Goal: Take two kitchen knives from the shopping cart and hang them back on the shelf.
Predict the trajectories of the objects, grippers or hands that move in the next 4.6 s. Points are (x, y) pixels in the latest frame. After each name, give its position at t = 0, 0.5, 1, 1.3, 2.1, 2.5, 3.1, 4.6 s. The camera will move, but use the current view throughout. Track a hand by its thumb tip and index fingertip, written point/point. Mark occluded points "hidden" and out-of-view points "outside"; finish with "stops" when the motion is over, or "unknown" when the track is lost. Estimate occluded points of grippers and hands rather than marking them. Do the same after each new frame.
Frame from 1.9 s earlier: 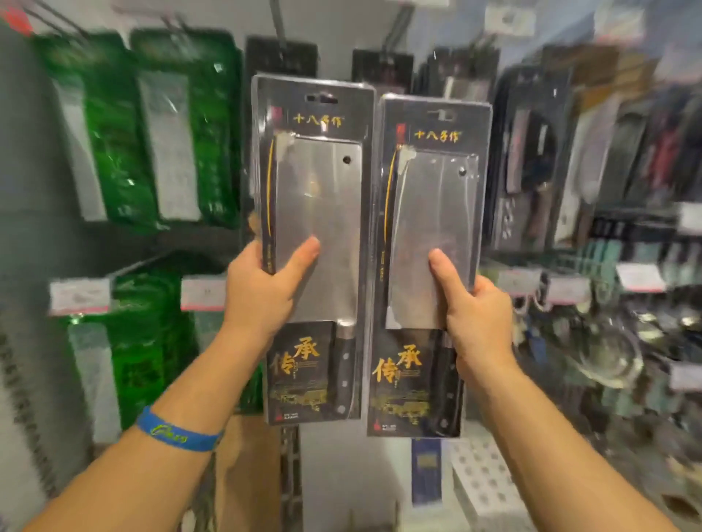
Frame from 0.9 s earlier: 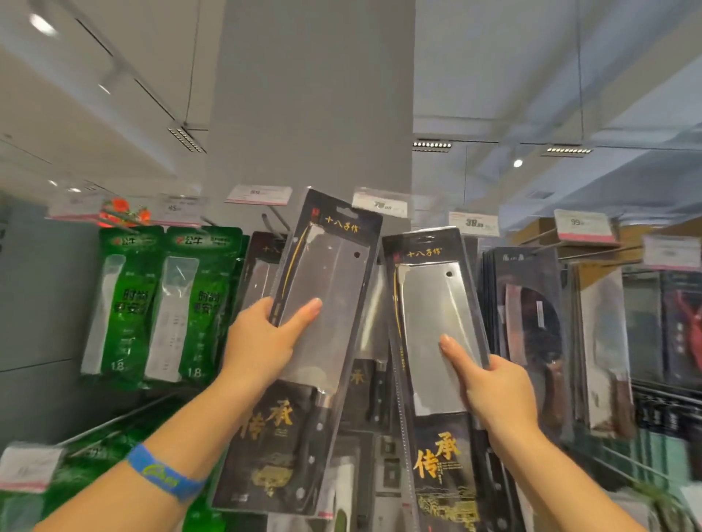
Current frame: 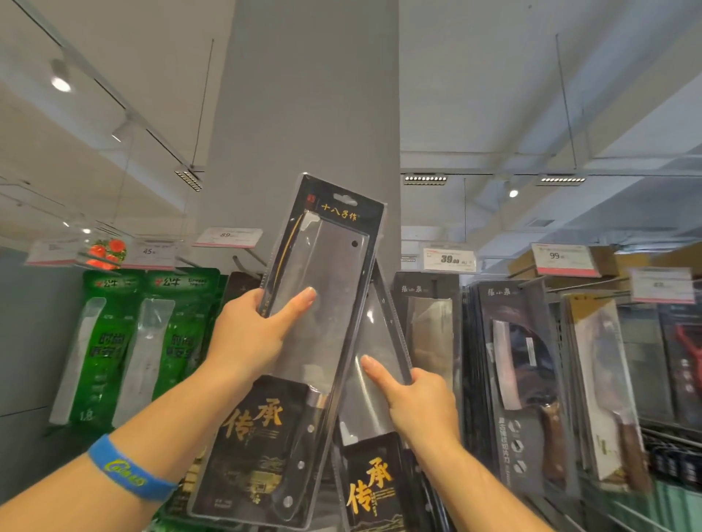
cleaver in black pack with gold lettering: (292, 353) (287, 353) (284, 354) (271, 356) (235, 356) (235, 352) (234, 352) (237, 385)
cleaver in black pack with gold lettering: (378, 411) (389, 410) (369, 409) (350, 416) (378, 415) (363, 427) (358, 414) (358, 393)
left hand: (311, 292)/(288, 294) (298, 297)/(291, 305) (290, 299)/(287, 305) (276, 306)/(273, 308) (245, 305)/(249, 308) (247, 295)/(244, 310) (238, 299)/(239, 296) (252, 326)/(255, 322)
right hand: (364, 356)/(394, 396) (373, 356)/(414, 392) (355, 355)/(403, 398) (339, 361)/(379, 405) (377, 362)/(414, 407) (363, 376)/(414, 426) (347, 358)/(379, 399) (370, 339)/(404, 347)

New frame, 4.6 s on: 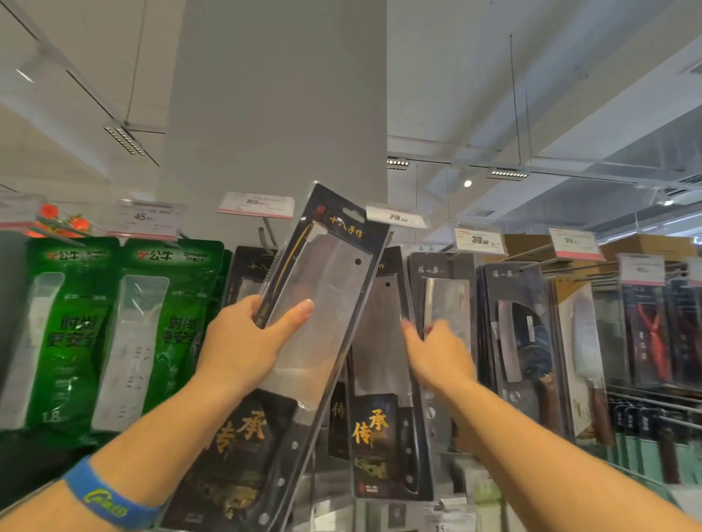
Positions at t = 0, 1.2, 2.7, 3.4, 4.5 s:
cleaver in black pack with gold lettering: (283, 371) (363, 387) (352, 369) (351, 369) (363, 370)
clear price tag holder marked 79: (396, 217) (400, 198) (398, 195) stops
left hand: (308, 304)/(289, 301) (363, 357)/(347, 367) (359, 321)/(354, 336) (361, 312)/(337, 319) (355, 331)/(336, 347)
right hand: (402, 318)/(427, 326) (398, 202)/(398, 213) (403, 180)/(389, 215) (408, 180)/(391, 212) (408, 195)/(399, 206)

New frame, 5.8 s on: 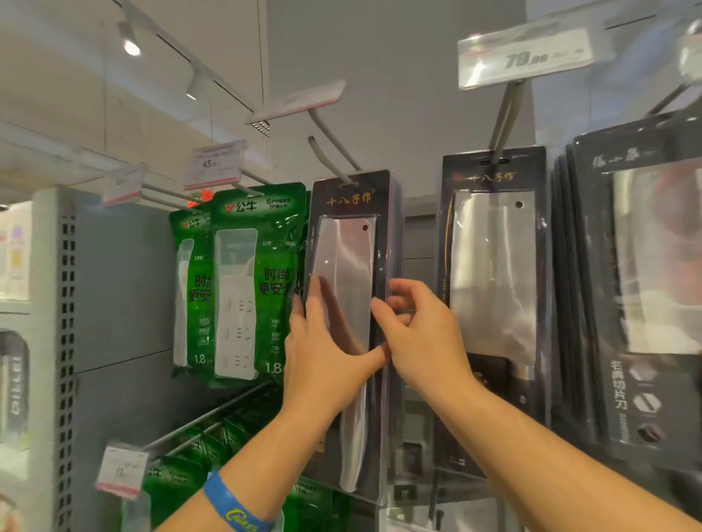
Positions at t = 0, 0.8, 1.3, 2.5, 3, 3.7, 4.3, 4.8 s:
cleaver in black pack with round gold seal: (346, 335) (341, 341) (310, 337) (304, 344) (305, 339) (302, 330) stops
cleaver in yellow and red pack: hidden (398, 310) (368, 321) (351, 328) (355, 331) (341, 324) (343, 323) (336, 320)
bunch of black knife packs: hidden (417, 319) (417, 319) (397, 324) (398, 319) (386, 311) stops
left hand: (398, 345)/(312, 271) (399, 351)/(309, 273) (245, 267)/(305, 305) (228, 258)/(304, 295) (234, 257)/(312, 298) (250, 249)/(310, 286) (247, 238)/(309, 268) (242, 237)/(307, 264)
right hand: (376, 296)/(386, 277) (388, 278)/(385, 272) (377, 292)/(369, 281) (399, 271)/(396, 252) (386, 288)/(383, 274) (384, 280)/(388, 256) (383, 274)/(381, 266) (407, 256)/(398, 261)

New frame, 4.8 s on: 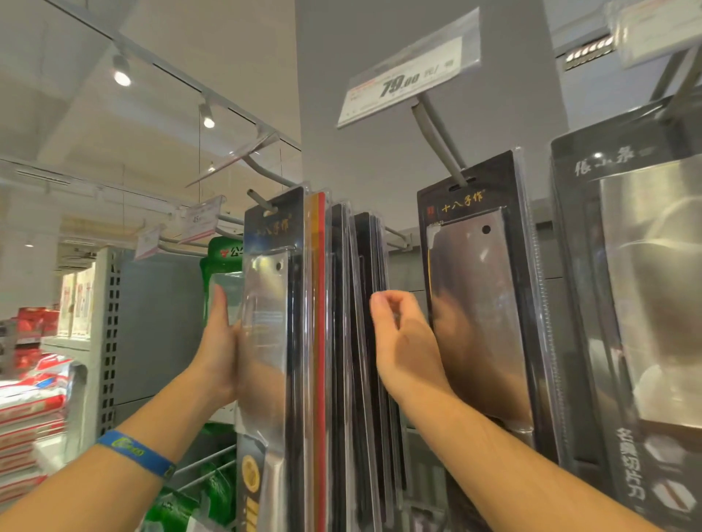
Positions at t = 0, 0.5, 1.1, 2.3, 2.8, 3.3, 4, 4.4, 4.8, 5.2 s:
cleaver in black pack with gold lettering: (488, 367) (488, 367) (488, 367) (484, 366) (469, 365) (488, 375) (455, 395) (451, 384) (445, 389) (454, 391)
cleaver in yellow and red pack: (317, 362) (325, 359) (310, 371) (337, 352) stops
bunch of black knife packs: (360, 356) (361, 354) (352, 368) (372, 364) stops
left hand: (218, 283)/(281, 305) (243, 277)/(283, 317) (224, 275)/(279, 308) (447, 271)/(417, 281) (460, 282)/(442, 279) (462, 292)/(447, 276) (436, 293)/(418, 280) (343, 259)/(432, 289) (338, 263)/(428, 296) (328, 277)/(407, 288)
right hand: (374, 294)/(368, 300) (373, 300)/(373, 287) (371, 303)/(360, 299) (494, 314)/(537, 257) (453, 347)/(538, 267) (468, 359)/(557, 260) (449, 373)/(545, 266) (542, 284)/(541, 268) (556, 279)/(526, 267) (614, 287)/(536, 262)

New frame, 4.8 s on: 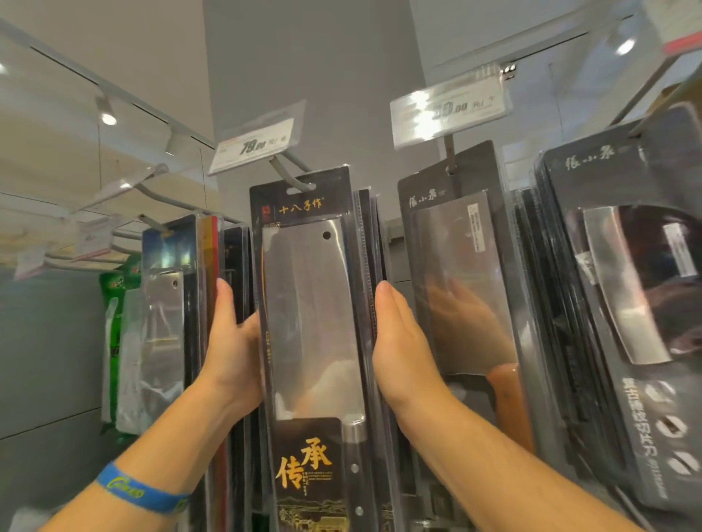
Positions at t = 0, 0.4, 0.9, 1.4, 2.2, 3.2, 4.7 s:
left hand: (226, 277)/(307, 299) (218, 288)/(291, 294) (231, 267)/(316, 292) (247, 279)/(309, 291) (388, 395)/(414, 400) outside outside
right hand: (383, 282)/(377, 273) (392, 288)/(376, 270) (404, 264)/(379, 276) (383, 269)/(377, 268) (484, 382)/(477, 377) outside outside

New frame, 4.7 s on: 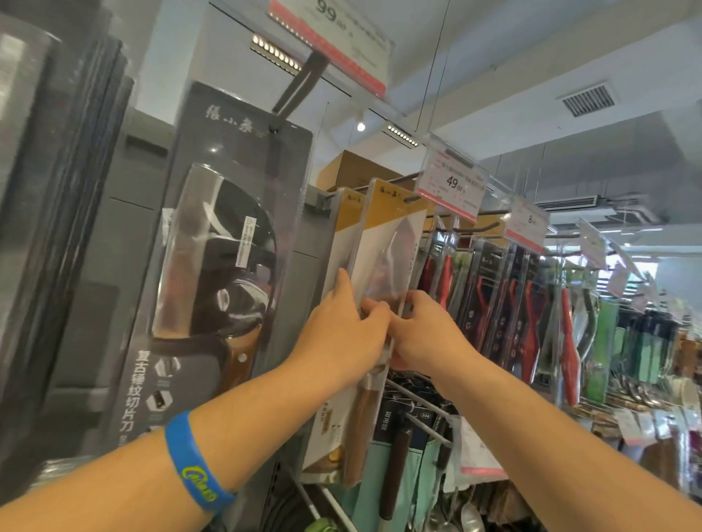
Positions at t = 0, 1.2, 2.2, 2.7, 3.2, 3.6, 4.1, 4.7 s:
bunch of knives in white and yellow packs: (362, 335) (347, 323) (351, 319) (361, 331) (355, 322) (361, 329) (358, 331) (361, 316)
left hand: (381, 294)/(341, 254) (338, 280)/(341, 280) (318, 251)/(315, 255) (347, 260)/(337, 256) (302, 247)/(303, 259) (305, 244)/(314, 261) (312, 243)/(327, 266) (317, 260)/(308, 260)
right hand: (363, 300)/(382, 301) (349, 280)/(349, 287) (350, 268)/(347, 266) (360, 279)/(358, 273) (426, 236)/(381, 262) (418, 245)/(370, 274) (419, 246)/(363, 274) (430, 257)/(374, 285)

